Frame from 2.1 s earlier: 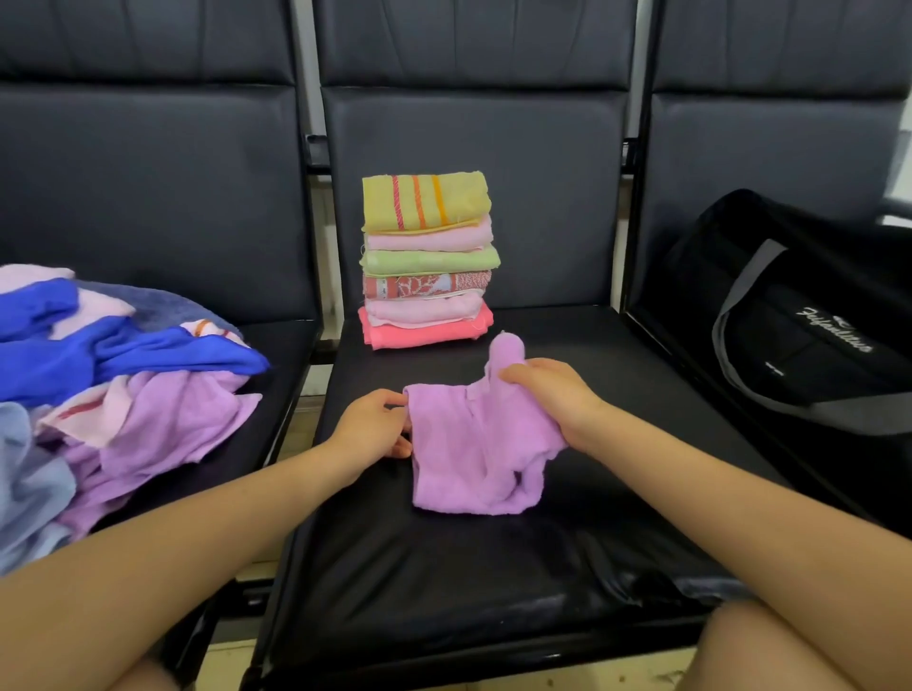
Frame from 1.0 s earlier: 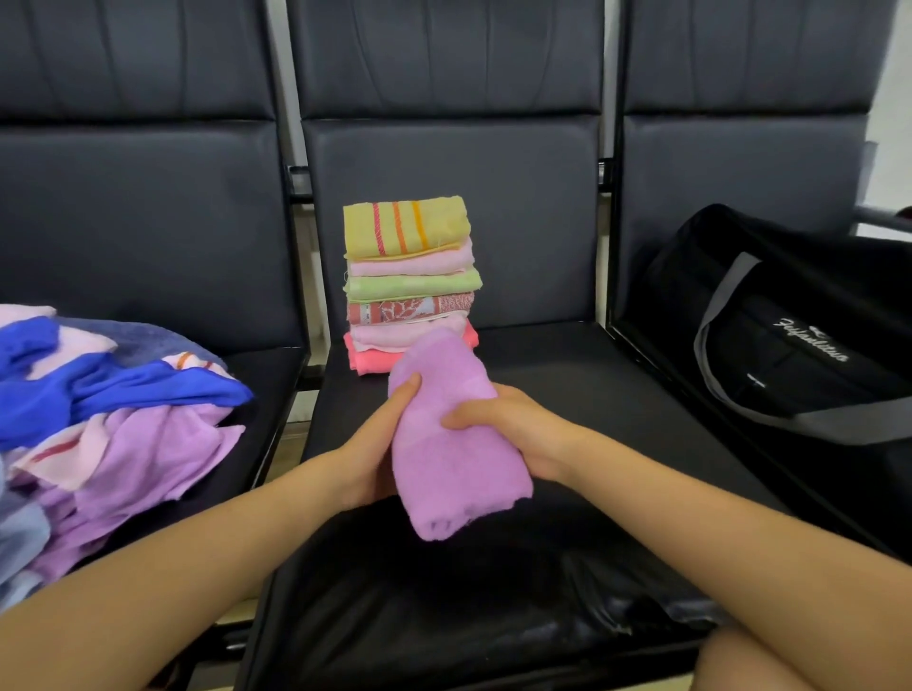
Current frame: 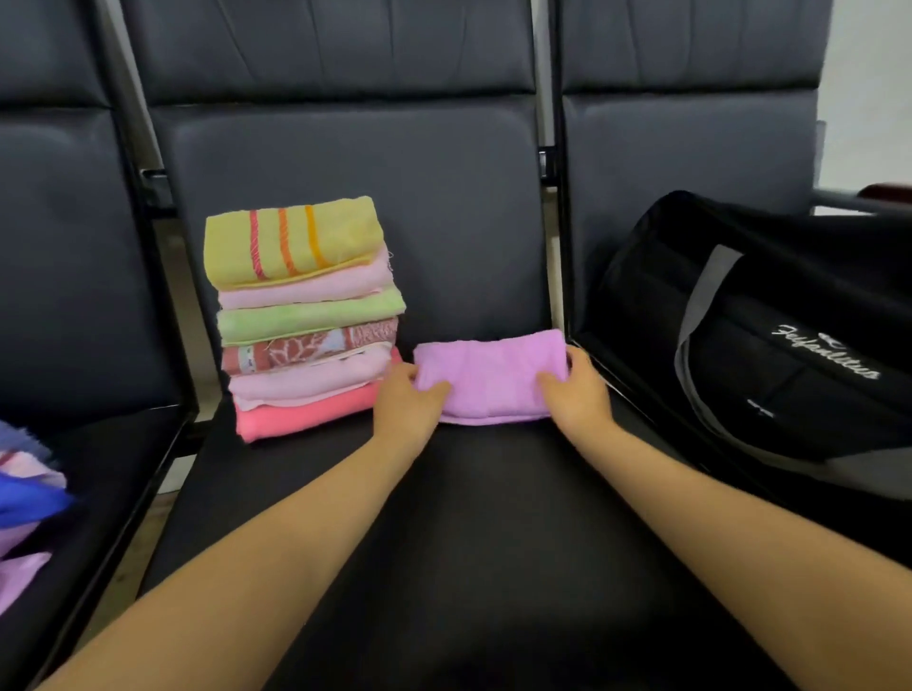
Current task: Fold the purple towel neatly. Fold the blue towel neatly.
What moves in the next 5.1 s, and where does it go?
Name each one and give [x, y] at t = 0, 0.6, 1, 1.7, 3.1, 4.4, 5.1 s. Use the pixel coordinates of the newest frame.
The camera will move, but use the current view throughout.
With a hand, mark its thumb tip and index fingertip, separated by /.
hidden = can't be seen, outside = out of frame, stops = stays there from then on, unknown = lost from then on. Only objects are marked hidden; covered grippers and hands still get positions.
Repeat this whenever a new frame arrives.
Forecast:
purple towel: [492, 376] [487, 354] [495, 342] stops
royal blue towel: [26, 500] [26, 500] [26, 500] outside [284, 668] [384, 502] [375, 524]
left hand: [444, 381]/[428, 376] [440, 374]/[411, 360] [166, 440]/[184, 450] outside [304, 543]/[328, 547] [231, 401]/[244, 408] [256, 539]/[219, 526]
right hand: [544, 378]/[555, 353] [549, 349]/[567, 335] [368, 401]/[360, 397] outside [402, 479]/[423, 513] [528, 380]/[526, 397] [473, 535]/[498, 544]

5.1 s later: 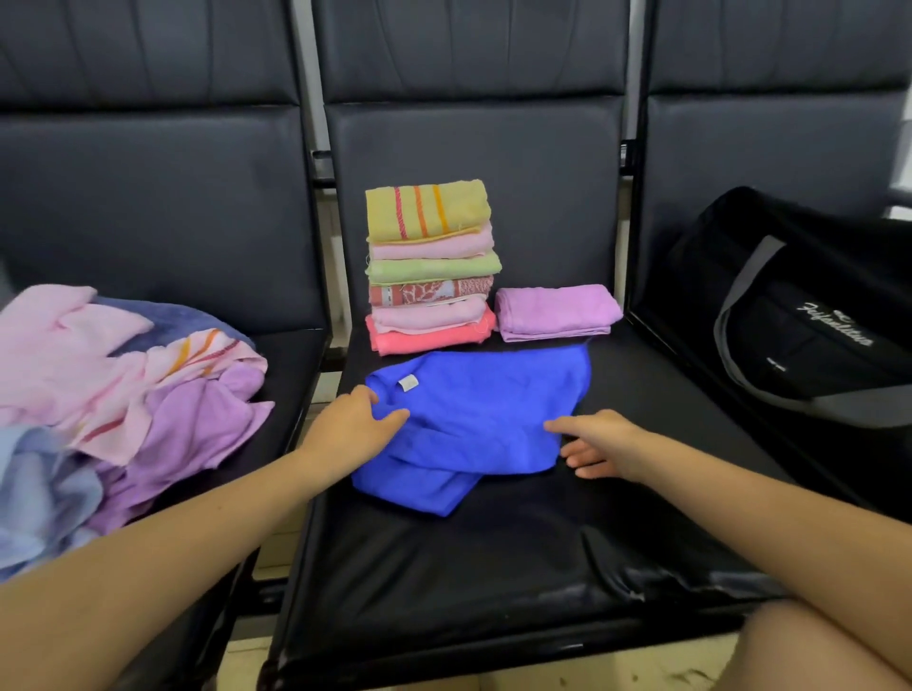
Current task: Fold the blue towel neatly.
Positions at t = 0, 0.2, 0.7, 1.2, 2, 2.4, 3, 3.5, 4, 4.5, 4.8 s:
royal blue towel: [470, 417] [472, 425] [451, 418] [445, 414] [478, 505] [500, 534] [495, 510] [499, 510] [507, 496] [494, 474] [495, 464]
left hand: [401, 409]/[373, 401] [414, 449]/[377, 443] [383, 411]/[359, 429] [374, 400]/[376, 398] [407, 484]/[389, 512] [390, 453]/[373, 457] [380, 380]/[373, 395] [414, 390]/[395, 366] [406, 407]/[379, 366] [523, 615]/[506, 564] [481, 494]/[474, 514]
right hand: [542, 429]/[557, 438] [526, 450]/[540, 456] [494, 439]/[497, 440] [485, 442]/[492, 439] [523, 488]/[508, 516] [609, 436]/[634, 432] [572, 381]/[570, 389] [584, 404]/[579, 379] [603, 412]/[594, 378] [538, 517]/[548, 521] [546, 558]/[561, 523]

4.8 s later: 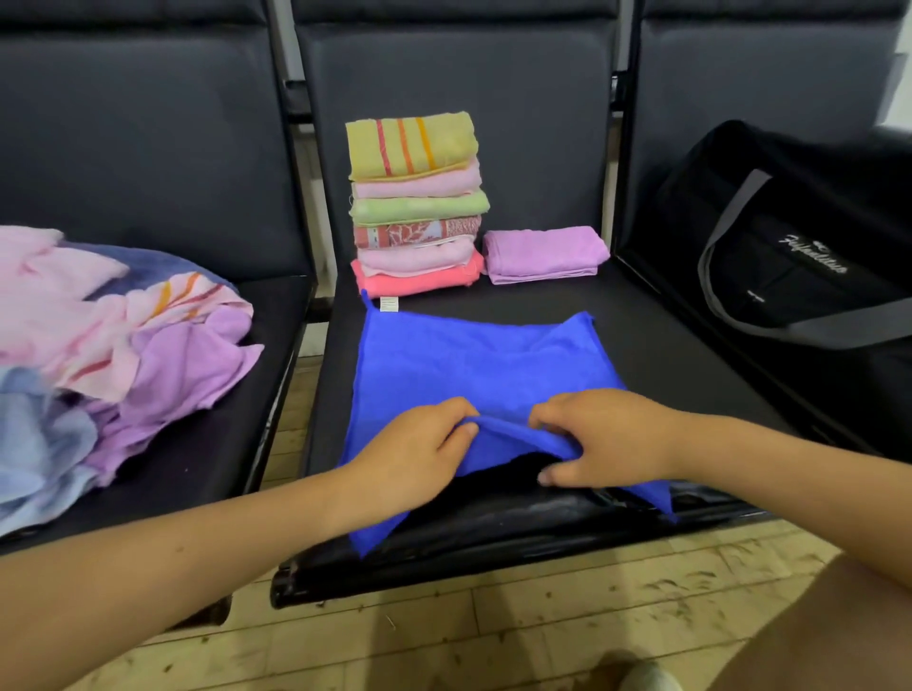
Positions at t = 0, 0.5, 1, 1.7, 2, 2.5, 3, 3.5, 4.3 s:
royal blue towel: [487, 392] [490, 389] [487, 385] [486, 369] [486, 360] [491, 362] [503, 373] [506, 380] [433, 381]
left hand: [474, 420]/[468, 438] [393, 372]/[392, 362] [373, 348]/[375, 364] [373, 314]/[373, 315] [377, 300]/[374, 303] [417, 357]/[410, 350] [449, 414]/[433, 368] [454, 397]/[454, 366] [393, 373]/[404, 358]
right hand: [537, 475]/[550, 443] [634, 392]/[616, 401] [597, 344]/[586, 362] [598, 321]/[604, 343] [597, 305]/[603, 322] [583, 343]/[605, 356] [619, 359]/[623, 362] [581, 379]/[609, 378] [447, 359]/[449, 366]

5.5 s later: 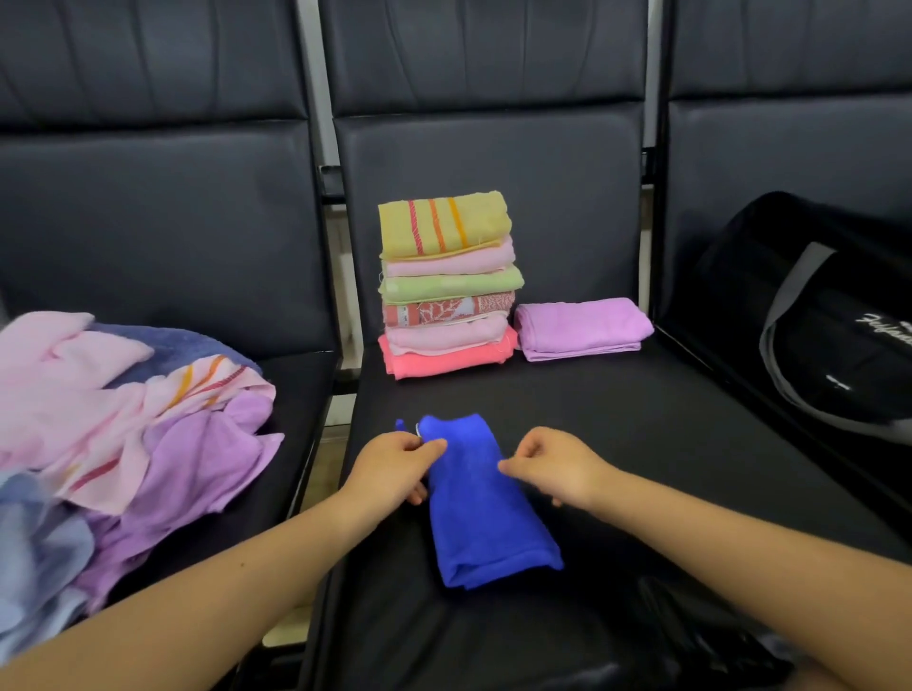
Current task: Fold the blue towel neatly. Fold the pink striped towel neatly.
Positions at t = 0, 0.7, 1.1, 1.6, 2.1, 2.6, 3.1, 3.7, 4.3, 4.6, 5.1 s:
royal blue towel: [482, 502] [481, 464] [473, 441] [565, 327] [560, 315] [566, 308] stops
pink striped towel: [100, 410] [100, 410] [100, 410] [100, 410] [100, 410] [100, 410] [100, 410] outside outside outside [356, 200]
left hand: [438, 438]/[434, 467] [444, 444]/[432, 459] [456, 370]/[465, 386] [539, 307]/[525, 281] [546, 319]/[509, 295] [311, 368]/[322, 358] [8, 515]/outside outside outside outside [282, 144]/[347, 151]
right hand: [497, 463]/[517, 473] [496, 457]/[487, 446] [500, 416]/[488, 427] [613, 334]/[610, 326] [608, 306]/[625, 283] [396, 380]/[386, 404] [146, 462]/[169, 482] [99, 339]/[102, 374] outside/[1, 406] outside outside/[376, 4]

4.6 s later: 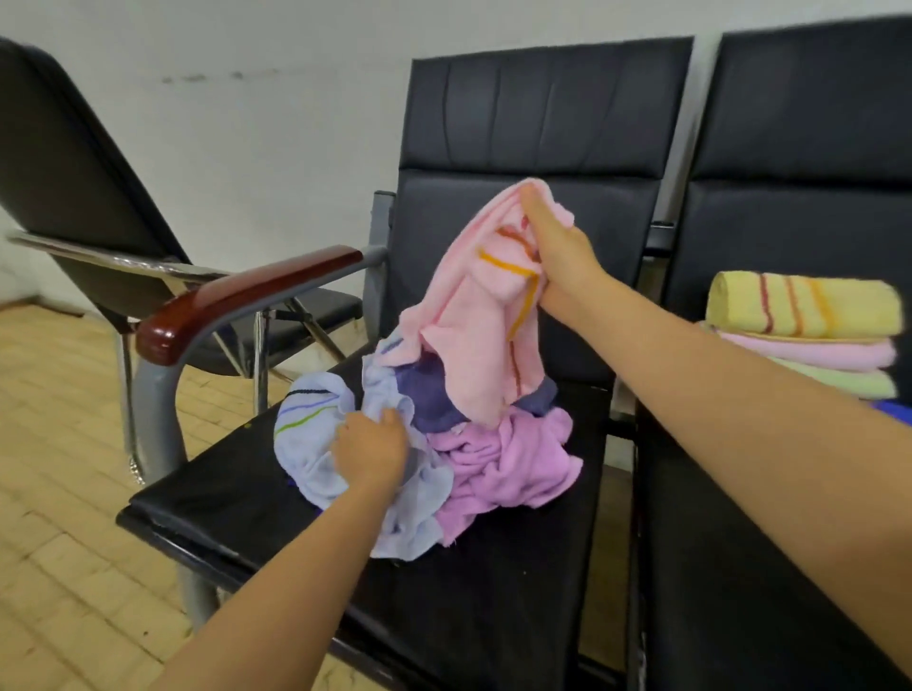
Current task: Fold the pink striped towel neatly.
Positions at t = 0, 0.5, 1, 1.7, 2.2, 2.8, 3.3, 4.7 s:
pink striped towel: [482, 302] [844, 311] outside outside outside outside outside outside
left hand: [381, 407]/[369, 426] [771, 244]/[833, 256] [835, 465]/[816, 467] [803, 539]/[804, 512] [770, 428]/[777, 422] [797, 564]/[719, 564] [805, 537]/[798, 553] [827, 575]/[814, 591]
right hand: [515, 195]/[512, 218] outside outside [867, 557]/outside outside outside outside [885, 584]/[898, 595]

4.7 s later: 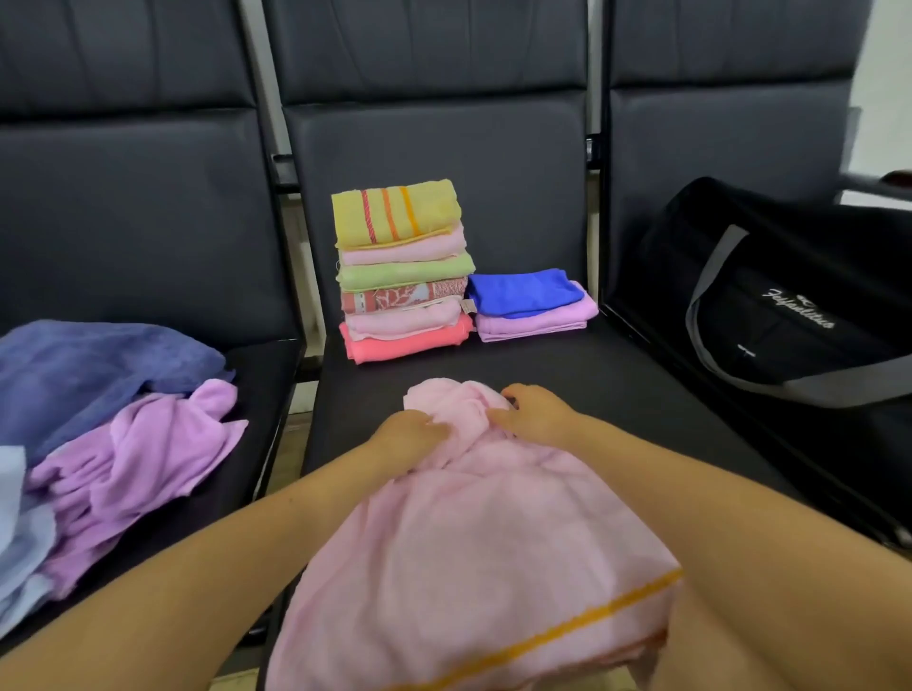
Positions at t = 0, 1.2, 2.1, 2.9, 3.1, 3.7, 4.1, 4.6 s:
pink striped towel: [477, 541] [471, 526] [470, 492] [463, 501] [468, 522] [470, 524] [456, 478] [448, 482]
left hand: [445, 424]/[441, 441] [385, 414]/[373, 414] [358, 364]/[356, 381] [306, 368]/[301, 352] [404, 392]/[408, 383] [441, 584]/[427, 575] [399, 438]/[397, 435] [477, 581]/[450, 562]
right hand: [486, 411]/[502, 414] [549, 405]/[560, 410] [548, 355]/[560, 369] [561, 375]/[568, 367] [549, 398]/[556, 368] [520, 585]/[529, 565] [493, 463]/[484, 447] [485, 574]/[510, 556]

